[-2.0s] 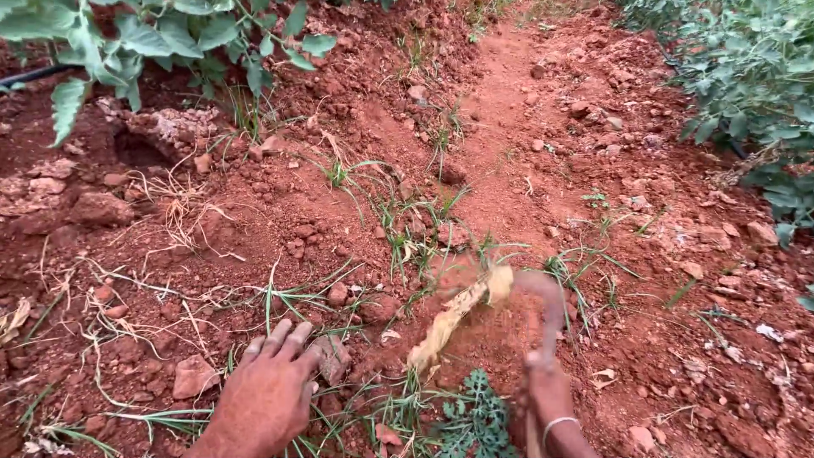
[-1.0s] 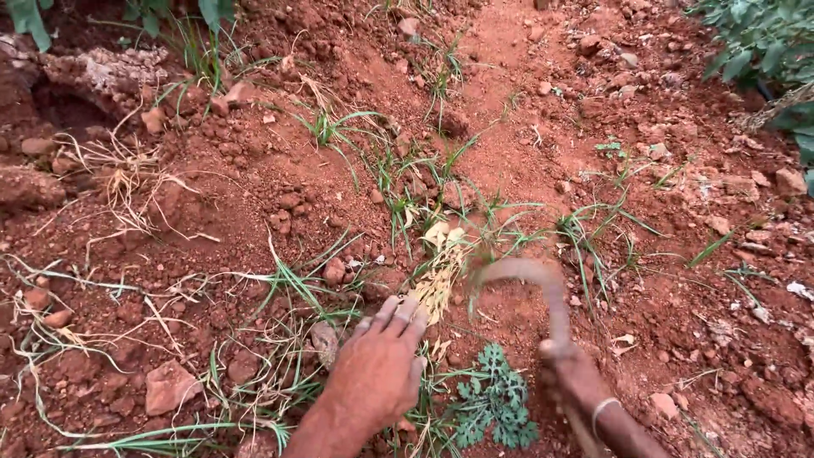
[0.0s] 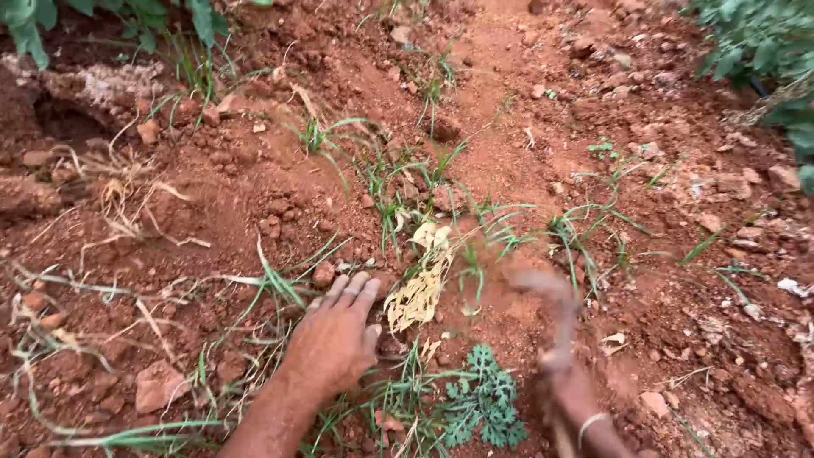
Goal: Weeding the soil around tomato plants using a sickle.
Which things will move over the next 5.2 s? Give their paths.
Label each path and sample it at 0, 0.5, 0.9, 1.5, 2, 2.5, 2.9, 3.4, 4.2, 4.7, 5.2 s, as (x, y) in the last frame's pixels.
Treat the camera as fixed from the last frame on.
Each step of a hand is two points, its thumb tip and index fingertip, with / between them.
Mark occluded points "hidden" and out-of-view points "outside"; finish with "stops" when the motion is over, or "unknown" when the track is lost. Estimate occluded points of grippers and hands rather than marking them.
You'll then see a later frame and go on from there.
curved metal sickle with wooden handle: (562, 337) (524, 317) (468, 327) (494, 315) (499, 318) (466, 325) (436, 343) (473, 331) (429, 254) (421, 236) (416, 204)
dried yellow leaf sprig: (421, 282) (421, 282) (423, 250) (411, 241) (441, 232) stops
green weed with lobed leaves: (482, 401) (468, 395) (432, 396) (432, 396) (432, 396) (432, 396) (432, 396) (432, 396) (432, 396) hidden hidden
left hand: (378, 327)/(372, 274) (361, 324)/(354, 276) (358, 309)/(355, 261) (381, 330)/(365, 282) (380, 335)/(344, 264) (364, 368)/(359, 342) (308, 379)/(310, 304) (294, 347)/(299, 310) (310, 306)/(293, 286) (400, 201)/(427, 165) (329, 144)/(329, 141)
right hand: (569, 352)/(566, 359) (511, 337)/(507, 349) (481, 333)/(483, 357) (472, 344)/(475, 361) (466, 348)/(463, 362) (446, 346)/(446, 363) (435, 356)/(437, 374) (465, 360)/(477, 376) (463, 256)/(471, 255) (441, 251)/(445, 251) (447, 214)/(450, 215)

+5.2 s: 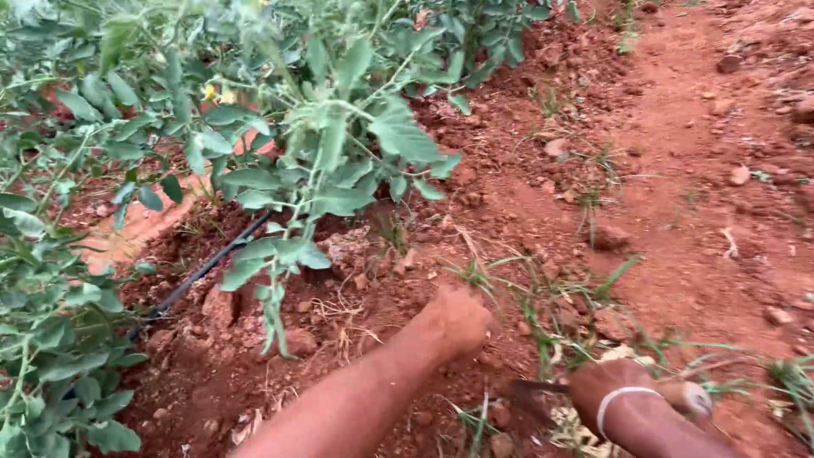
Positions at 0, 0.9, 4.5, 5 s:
small tuft of thin grass: (390, 232) (390, 232) hidden (439, 290)
left hand: (471, 343)/(472, 335) (477, 300)/(467, 290) (408, 250)/(410, 245) (421, 260)/(425, 257)

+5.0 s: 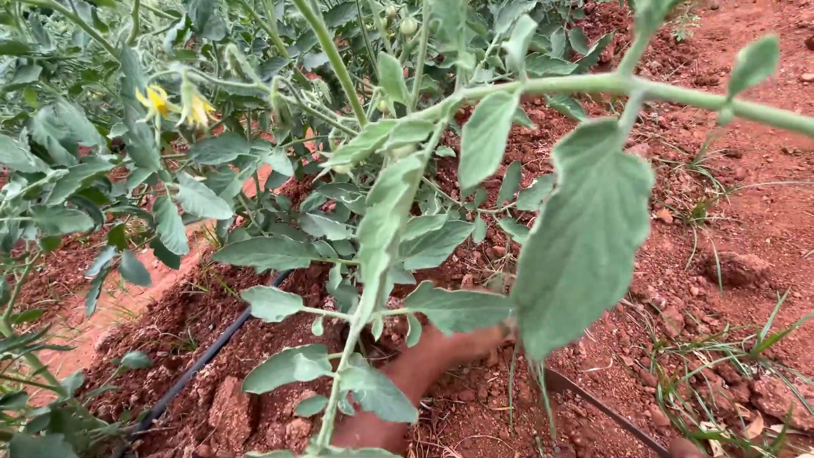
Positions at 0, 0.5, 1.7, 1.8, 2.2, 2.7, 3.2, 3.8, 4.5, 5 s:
small tuft of thin grass: (524, 363) (620, 348) stops
left hand: (513, 336)/(515, 328) (527, 364)/(526, 355) (767, 436)/(759, 433) (761, 453)/(748, 448) outside/(736, 454) (718, 416)/(710, 391) (705, 384)/(688, 386) (791, 410)/(787, 402) outside outside

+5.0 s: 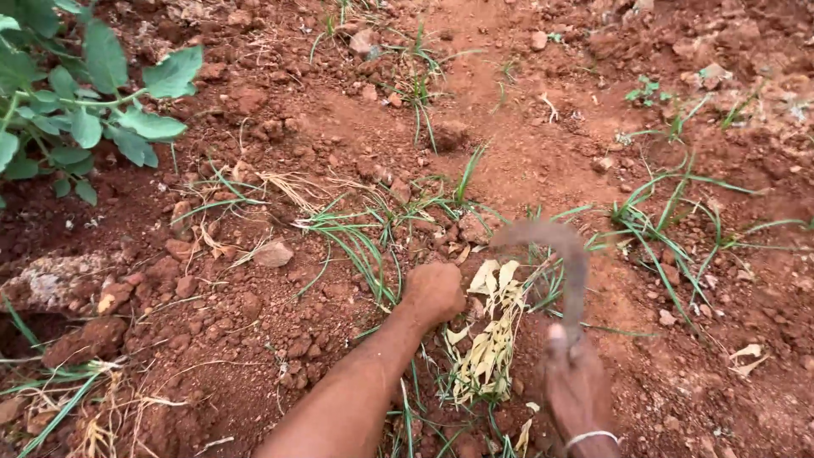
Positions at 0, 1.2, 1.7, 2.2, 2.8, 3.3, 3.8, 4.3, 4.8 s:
curved metal sickle with wooden handle: (572, 308) (532, 312) (547, 308) (600, 298) (718, 267) (639, 293) (626, 304) (640, 294) (636, 316)
left hand: (449, 295)/(444, 291) (425, 280)/(427, 269) (431, 280)/(435, 270) (433, 279)/(435, 267) (442, 282)/(439, 282) stops
right hand: (547, 336)/(541, 365) (542, 331)/(543, 346) (550, 331)/(549, 341) (581, 335)/(579, 357) (666, 308)/(659, 322) (632, 320)/(627, 342) (632, 316)/(628, 345) (646, 308)/(644, 339) (635, 331)/(629, 349)

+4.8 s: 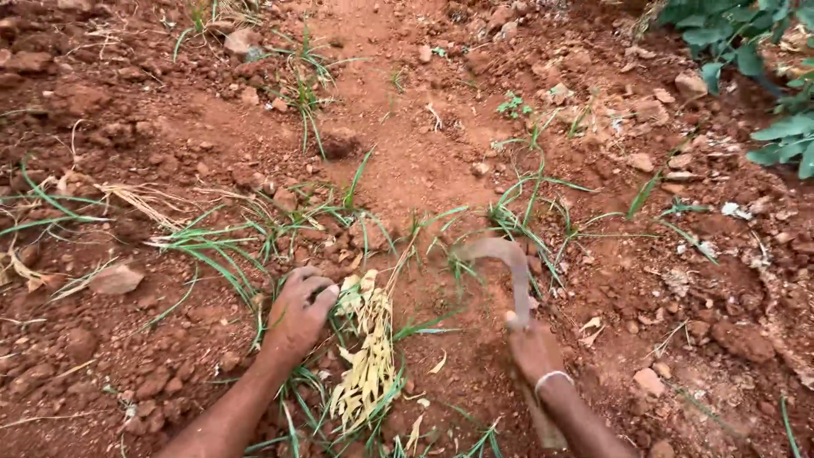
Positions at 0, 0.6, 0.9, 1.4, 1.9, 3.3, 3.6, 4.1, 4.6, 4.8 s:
curved metal sickle with wooden handle: (521, 300) (524, 286) (535, 276) (517, 275) (529, 249) (565, 246) (561, 253) (565, 271) (590, 259) (601, 289)
clump of long-bladed green grass: (506, 220) (506, 220) (506, 220) (506, 220) (506, 220) (506, 220) (506, 220) (506, 220) (530, 178) (515, 181)
left hand: (335, 289)/(330, 284) (338, 289)/(332, 285) (337, 290)/(333, 287) (335, 292)/(330, 287) (339, 293)/(334, 287) (398, 289)/(410, 245) (525, 258)/(530, 224) (683, 122)/(644, 132) (550, 209)/(555, 211) (527, 219)/(522, 213)
right hand: (520, 314)/(517, 331) (514, 307)/(514, 334) (520, 298)/(511, 325) (509, 299)/(498, 317) (478, 274)/(474, 287) (576, 257)/(587, 269) (587, 277)/(590, 280) (582, 306)/(595, 302) (613, 286)/(623, 286) (642, 335)/(639, 327)

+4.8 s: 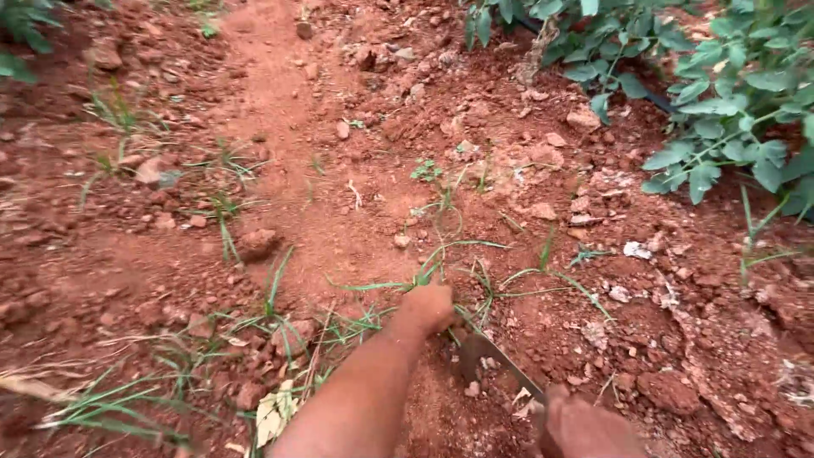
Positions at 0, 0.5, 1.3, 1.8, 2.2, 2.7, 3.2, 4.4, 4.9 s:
curved metal sickle with wooden handle: (524, 382) (547, 328) (508, 330) (501, 337) (480, 326) (470, 336) (444, 343) (465, 334) (543, 317)
clump of long-bladed green grass: (430, 280) (417, 287) (418, 293) (413, 292) (404, 288) (407, 296) (403, 294) (402, 281) (428, 302)
left hand: (446, 318)/(442, 310) (424, 319)/(420, 316) (412, 317)/(412, 317) (395, 308)/(399, 305) (404, 302)/(393, 281) (396, 308)/(400, 302) (401, 295)/(403, 296) (400, 291)/(399, 291) (419, 298)/(415, 296)
right hand: (567, 429)/(566, 415) (550, 347)/(560, 358) (520, 344)/(526, 363) (510, 347)/(510, 373) (473, 351)/(468, 371) (470, 362)/(470, 367) (452, 363)/(452, 374) (462, 356)/(461, 364) (517, 342)/(520, 362)

